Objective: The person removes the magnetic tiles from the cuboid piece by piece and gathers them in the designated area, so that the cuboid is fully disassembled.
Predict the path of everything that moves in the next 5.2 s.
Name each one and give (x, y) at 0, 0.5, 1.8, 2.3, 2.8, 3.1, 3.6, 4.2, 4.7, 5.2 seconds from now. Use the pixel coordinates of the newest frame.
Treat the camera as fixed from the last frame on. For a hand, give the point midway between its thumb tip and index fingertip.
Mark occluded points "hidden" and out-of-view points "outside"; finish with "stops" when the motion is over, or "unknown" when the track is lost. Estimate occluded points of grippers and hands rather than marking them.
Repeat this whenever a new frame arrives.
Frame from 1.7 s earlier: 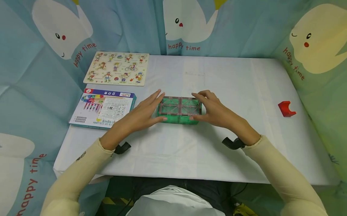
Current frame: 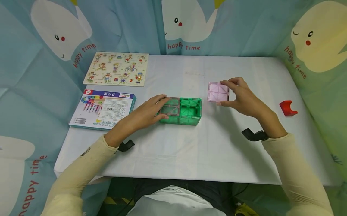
pink square magnetic tile: (218, 92) (242, 98) (249, 93) stops
green square magnetic tile: (200, 111) (200, 111) (200, 111) (200, 111) (200, 111) (201, 111) (205, 113) (228, 87) (231, 89) (229, 91)
right hand: (226, 95) (248, 97) (259, 95) (222, 98) (205, 105) (207, 105) (215, 108) (239, 83) (243, 85) (241, 87)

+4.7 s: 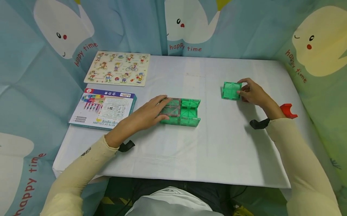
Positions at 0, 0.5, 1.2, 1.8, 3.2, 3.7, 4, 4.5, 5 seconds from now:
green square magnetic tile: (189, 122) (189, 122) (189, 122) (188, 121) (212, 88) (213, 90) (211, 91) stops
right hand: (244, 87) (242, 89) (232, 89) (200, 122) (226, 83) (223, 83) (221, 84) (220, 85) (218, 83)

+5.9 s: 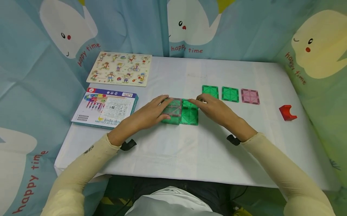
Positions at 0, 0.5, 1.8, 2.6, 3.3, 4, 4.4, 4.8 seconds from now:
green square magnetic tile: (190, 104) (190, 105) (214, 109) stops
green square magnetic tile: (190, 117) (190, 117) (190, 117) (190, 117) (190, 117) (190, 116) (200, 113) (229, 107)
right hand: (202, 104) (201, 105) (224, 102) (222, 104) (197, 118) (197, 115) (207, 113) (235, 108)

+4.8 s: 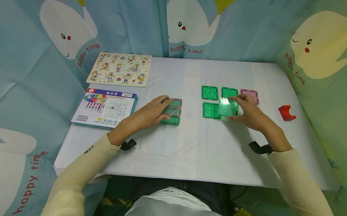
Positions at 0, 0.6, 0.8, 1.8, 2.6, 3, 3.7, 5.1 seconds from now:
green square magnetic tile: (228, 107) (234, 113) stops
pink square magnetic tile: (172, 107) (172, 107) (172, 107) (172, 107) (172, 108) (172, 107) (205, 100) (255, 115)
right hand: (235, 109) (241, 115) (240, 116) (190, 101) (183, 104) (183, 103) (219, 96) (268, 111)

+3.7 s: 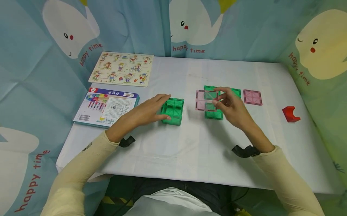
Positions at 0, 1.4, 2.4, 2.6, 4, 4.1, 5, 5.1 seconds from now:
pink square magnetic tile: (207, 101) (258, 116) stops
green square magnetic tile: (172, 121) (172, 121) (172, 121) (171, 120) (209, 120) (212, 122) (213, 130) (213, 130)
right hand: (221, 96) (271, 112) (190, 116) (181, 120) (220, 114) (223, 116) (223, 124) (223, 124)

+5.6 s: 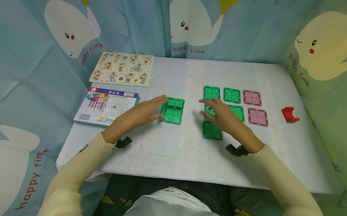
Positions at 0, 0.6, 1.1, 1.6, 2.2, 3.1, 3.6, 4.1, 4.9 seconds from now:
green square magnetic tile: (175, 103) (174, 103) (173, 105) (195, 97) (237, 124) (237, 134) stops
green square magnetic tile: (173, 116) (173, 116) (173, 116) (173, 116) (173, 116) (173, 116) (173, 116) (171, 116) (180, 116)
right hand: (207, 108) (184, 102) (184, 103) (206, 95) (250, 117) (245, 127) (205, 118) (180, 117) (188, 114)

